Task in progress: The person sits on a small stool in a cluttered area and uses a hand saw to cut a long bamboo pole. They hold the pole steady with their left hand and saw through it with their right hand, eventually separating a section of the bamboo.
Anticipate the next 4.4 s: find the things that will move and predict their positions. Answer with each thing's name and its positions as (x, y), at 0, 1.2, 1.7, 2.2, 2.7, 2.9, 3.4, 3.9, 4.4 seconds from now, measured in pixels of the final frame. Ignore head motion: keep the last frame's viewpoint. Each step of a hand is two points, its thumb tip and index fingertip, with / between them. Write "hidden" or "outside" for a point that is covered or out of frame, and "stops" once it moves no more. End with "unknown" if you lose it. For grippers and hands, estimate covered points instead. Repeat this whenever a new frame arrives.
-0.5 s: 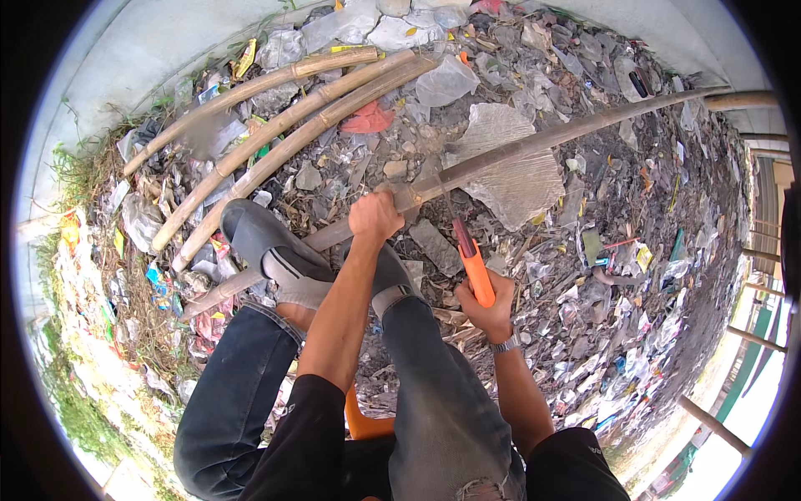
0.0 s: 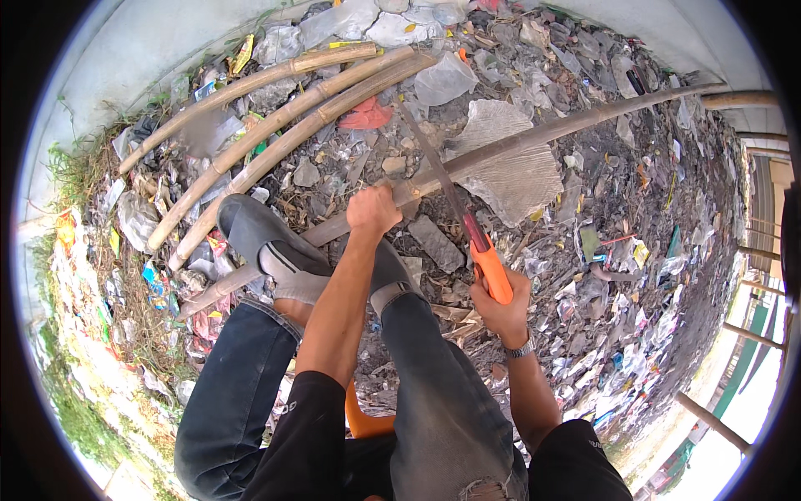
hand saw with orange handle: (471, 227) (473, 240) (463, 235) (474, 261) (533, 193) (503, 192) (488, 239) (498, 266) (484, 270)
long gray-brown bamboo pole: (461, 165) (482, 177) (468, 179) (477, 177) (466, 180) (452, 178) (460, 157) (471, 185) (459, 186)
left hand: (390, 210)/(383, 201) (392, 220)/(386, 209) (392, 221)/(384, 205) (401, 221)/(381, 207) (399, 218)/(383, 204) (396, 215)/(380, 202) (390, 200)/(380, 179) (401, 229)/(388, 220) (410, 224)/(390, 207)
right hand: (477, 296)/(484, 303) (473, 298)/(480, 297) (464, 295)/(473, 296) (475, 312)/(484, 316) (535, 296)/(543, 281) (511, 292)/(519, 282) (490, 305)/(493, 297) (499, 321)/(501, 320) (487, 322)/(492, 321)

